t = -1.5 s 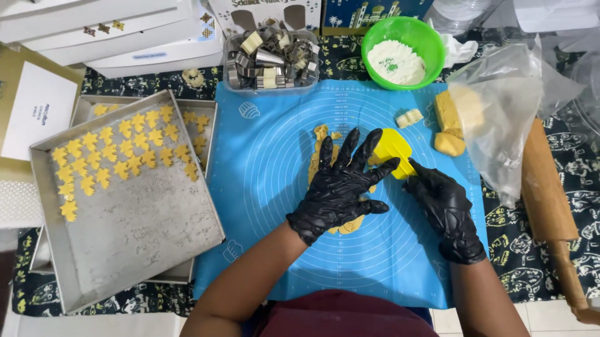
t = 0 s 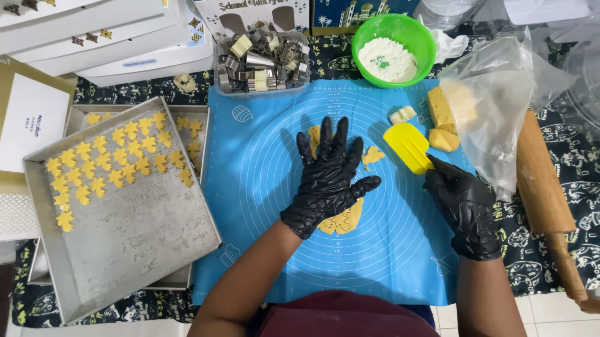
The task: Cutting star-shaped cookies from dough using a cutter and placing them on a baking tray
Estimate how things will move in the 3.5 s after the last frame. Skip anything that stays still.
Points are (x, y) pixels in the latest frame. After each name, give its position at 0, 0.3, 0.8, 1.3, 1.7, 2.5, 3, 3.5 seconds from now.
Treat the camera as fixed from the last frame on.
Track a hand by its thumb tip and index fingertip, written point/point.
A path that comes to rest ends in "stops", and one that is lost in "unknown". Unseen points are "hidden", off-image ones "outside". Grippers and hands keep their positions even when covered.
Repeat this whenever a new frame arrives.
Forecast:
yellow plastic spatula: (410, 149) (395, 156) (404, 149) (410, 146) (405, 151) (404, 160) (433, 135) (433, 134)
left hand: (379, 182)/(365, 137) (381, 173)/(372, 128) (376, 185)/(364, 135) (381, 178)/(377, 136) (401, 202)/(417, 155) (406, 180)/(405, 130) (391, 183)/(387, 136) (344, 141)/(377, 123)
right hand: (430, 173)/(429, 156) (413, 188)/(416, 161) (418, 187)/(424, 160) (429, 168)/(427, 162) (422, 171)/(414, 193) (424, 180)/(409, 205) (432, 167)/(411, 174) (442, 164)/(429, 169)

